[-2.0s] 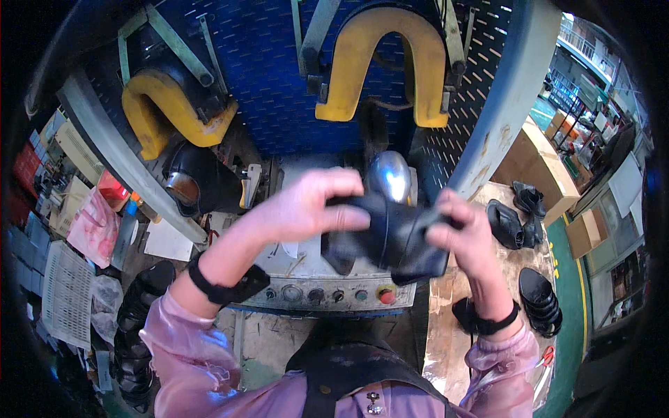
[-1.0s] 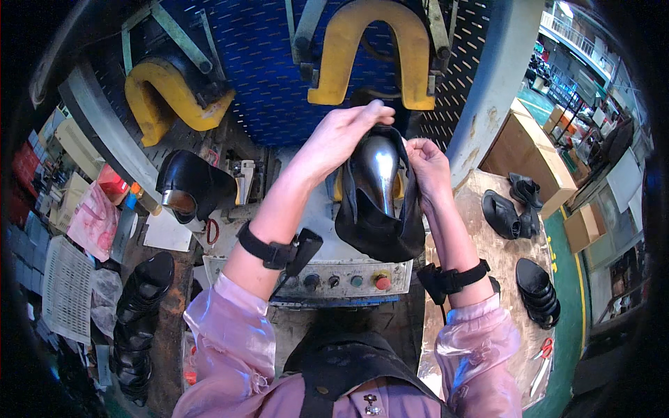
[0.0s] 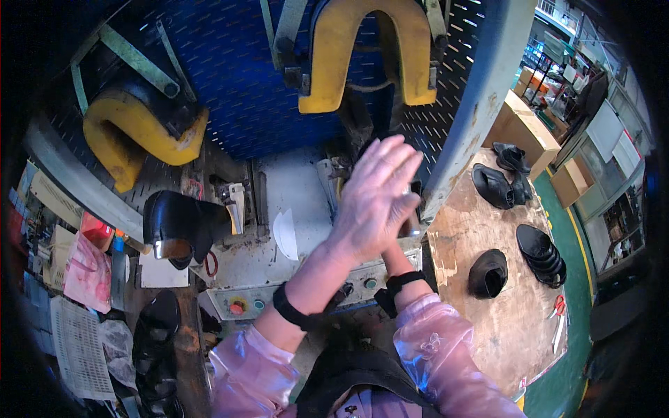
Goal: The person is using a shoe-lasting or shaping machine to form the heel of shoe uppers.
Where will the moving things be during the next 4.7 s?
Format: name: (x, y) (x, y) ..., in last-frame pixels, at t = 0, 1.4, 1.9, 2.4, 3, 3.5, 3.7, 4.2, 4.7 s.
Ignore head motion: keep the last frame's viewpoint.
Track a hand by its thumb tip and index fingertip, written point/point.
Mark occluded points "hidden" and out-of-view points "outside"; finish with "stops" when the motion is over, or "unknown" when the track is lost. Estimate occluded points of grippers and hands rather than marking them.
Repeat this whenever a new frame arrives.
black leather shoe upper: (402, 204) (373, 164) (368, 162) stops
black leather shoe upper: (183, 225) (183, 225) (199, 291) (348, 334) (484, 274) (489, 270) (484, 276) stops
left hand: (423, 202)/(418, 154) (208, 290)/(222, 288) (172, 308)/(165, 284) (309, 347)/(311, 338) (474, 315)/(479, 313) (474, 294)/(482, 288) (425, 334)/(430, 326) (155, 349)/(144, 338) (158, 352)/(147, 341)
right hand: (387, 208)/(381, 205) (375, 179)/(377, 173) (373, 207)/(364, 209) (345, 352)/(344, 337) (486, 331)/(489, 326) (469, 333)/(467, 330) (438, 329)/(436, 327) (225, 349)/(223, 343) (151, 329)/(162, 327)

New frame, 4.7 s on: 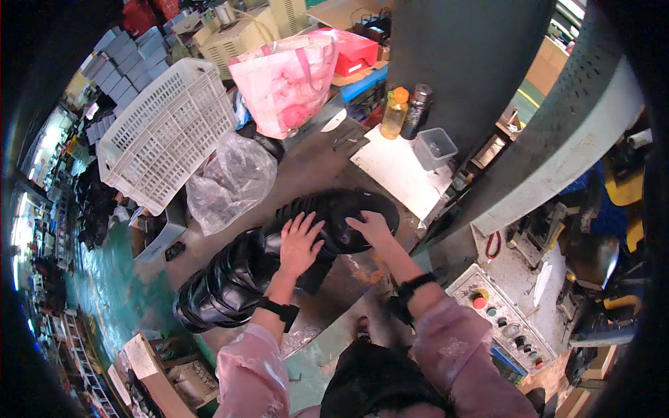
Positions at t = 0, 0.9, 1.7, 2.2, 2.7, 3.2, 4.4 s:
black leather shoe upper: (361, 219) (532, 304) (539, 317) (541, 317) (590, 284) (570, 261) (543, 248)
left hand: (321, 242)/(322, 222) (488, 344)/(499, 334) (499, 353)/(512, 343) (502, 349)/(504, 340) (600, 269)/(596, 261) (590, 224)/(593, 219) (522, 259)/(528, 246)
right hand: (347, 218)/(358, 227) (506, 352)/(514, 343) (515, 364)/(525, 361) (516, 360)/(528, 356) (602, 296)/(601, 288) (608, 243)/(601, 246) (525, 304)/(531, 294)

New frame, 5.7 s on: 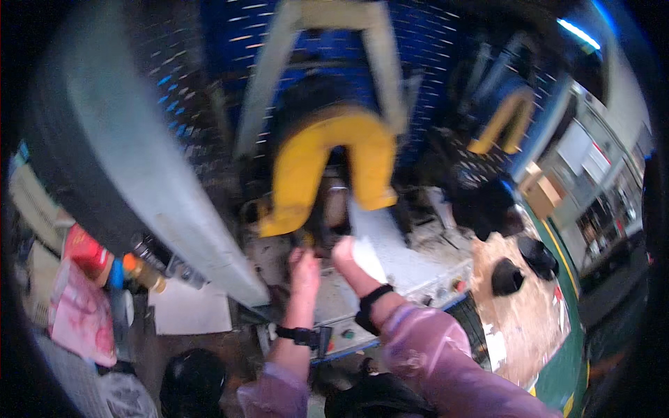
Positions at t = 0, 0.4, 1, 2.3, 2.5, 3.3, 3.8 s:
black leather shoe upper: (483, 207) (483, 207) (506, 280) (508, 266) (500, 263) hidden hidden
left hand: (267, 266)/(266, 266) (311, 286)/(305, 278) (473, 281)/(476, 268) (469, 289)/(473, 286) (469, 283)/(473, 277) outside outside
right hand: (287, 252)/(286, 250) (304, 263)/(304, 257) (482, 290)/(470, 290) (481, 322)/(479, 319) (480, 317)/(479, 314) (369, 329)/(361, 327) (182, 399)/(182, 397)

